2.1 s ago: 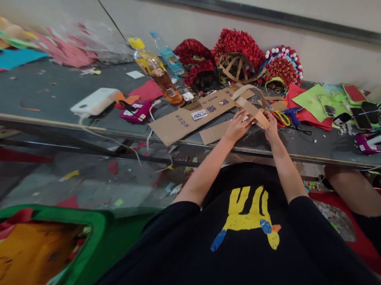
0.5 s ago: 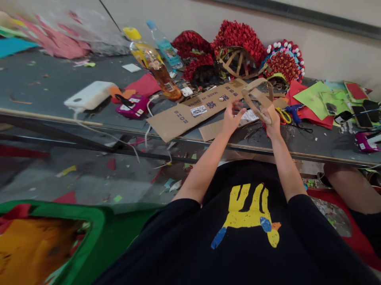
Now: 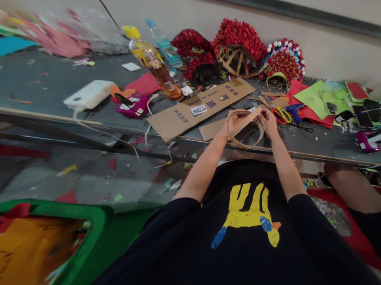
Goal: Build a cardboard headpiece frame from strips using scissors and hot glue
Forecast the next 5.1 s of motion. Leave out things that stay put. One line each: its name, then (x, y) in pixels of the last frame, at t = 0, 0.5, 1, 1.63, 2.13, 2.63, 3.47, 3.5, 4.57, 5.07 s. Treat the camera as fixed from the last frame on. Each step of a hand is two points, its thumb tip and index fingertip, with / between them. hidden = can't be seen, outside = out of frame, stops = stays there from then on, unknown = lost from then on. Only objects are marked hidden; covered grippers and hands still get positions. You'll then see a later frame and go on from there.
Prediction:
cardboard strip headpiece frame: (246, 127) (251, 108) (250, 99) (255, 107) (258, 101) (250, 101) (245, 107) (244, 109) (240, 115) (234, 111)

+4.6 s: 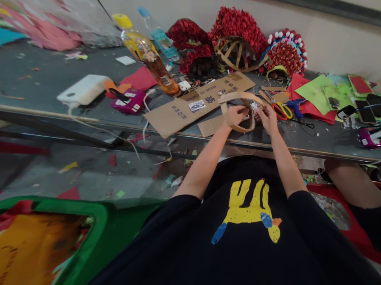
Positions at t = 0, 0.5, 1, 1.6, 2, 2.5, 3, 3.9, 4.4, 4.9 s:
cardboard strip headpiece frame: (240, 110) (234, 106) (239, 99) (234, 104) (238, 100) (237, 103) (237, 103) (240, 109) (237, 110) (234, 111)

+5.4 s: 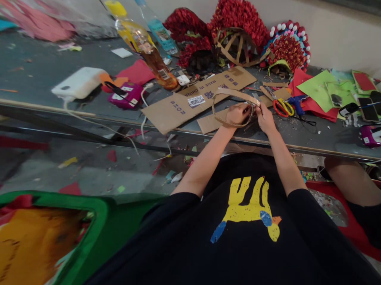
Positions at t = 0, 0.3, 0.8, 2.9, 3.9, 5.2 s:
right hand: (256, 107)/(251, 108) (257, 107)/(252, 107) (255, 108)/(251, 108) (255, 108)/(252, 104) (247, 113)/(249, 105) (275, 97)/(270, 97)

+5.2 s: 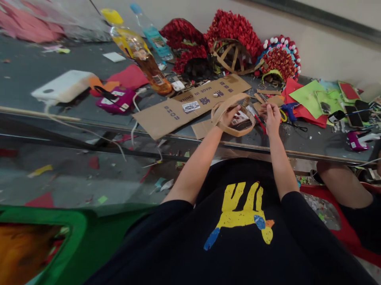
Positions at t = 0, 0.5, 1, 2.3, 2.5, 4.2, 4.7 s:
cardboard strip headpiece frame: (233, 114) (230, 109) (233, 106) (232, 106) (231, 106) hidden hidden
red and black metal stapler: (260, 123) (260, 116) (259, 122) (256, 123) (256, 123) (262, 130) (273, 133)
right hand: (269, 104)/(264, 104) (262, 124)/(262, 114) (262, 133)/(261, 122) (258, 132)/(258, 122) (258, 132)/(260, 122) (264, 132)/(261, 133) (274, 141)/(275, 134)

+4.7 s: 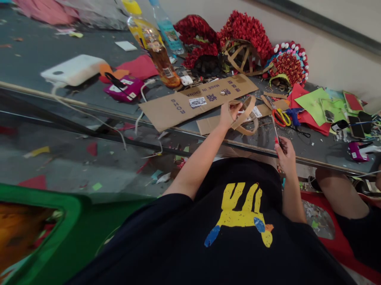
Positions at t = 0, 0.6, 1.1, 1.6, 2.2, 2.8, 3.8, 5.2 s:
cardboard strip headpiece frame: hidden (247, 112) (247, 112) (247, 112) (247, 112) (247, 112) (253, 123) (275, 126)
red and black metal stapler: (277, 136) (282, 137) (278, 139) (274, 140) (291, 136) (276, 130) (275, 132) (281, 137)
right hand: (277, 144)/(278, 138) (278, 147)/(282, 141) (273, 151)/(278, 142) (271, 152)/(275, 142) (287, 144)/(292, 138) (274, 136)/(277, 130) (276, 133)/(277, 131) (271, 157)/(279, 161)

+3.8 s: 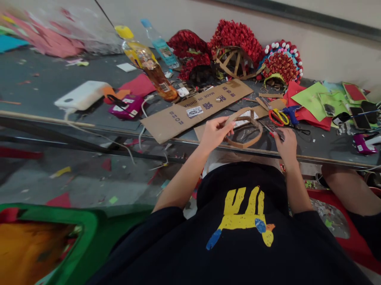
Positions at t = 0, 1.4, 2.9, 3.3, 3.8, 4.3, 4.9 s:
cardboard strip headpiece frame: (245, 127) (262, 129) (269, 133) (256, 134) (247, 141) (252, 140) (264, 134)
left hand: (235, 122)/(236, 126) (260, 151)/(265, 148) (251, 153)/(250, 164) (264, 167)/(268, 165) (266, 170)/(265, 170) (256, 159)/(254, 164) (223, 119)/(220, 116)
right hand: (275, 133)/(275, 131) (268, 158)/(277, 162) (274, 166)/(283, 180) (273, 161)/(280, 173) (269, 164)/(277, 174) (275, 161)/(283, 167) (282, 143)/(284, 140)

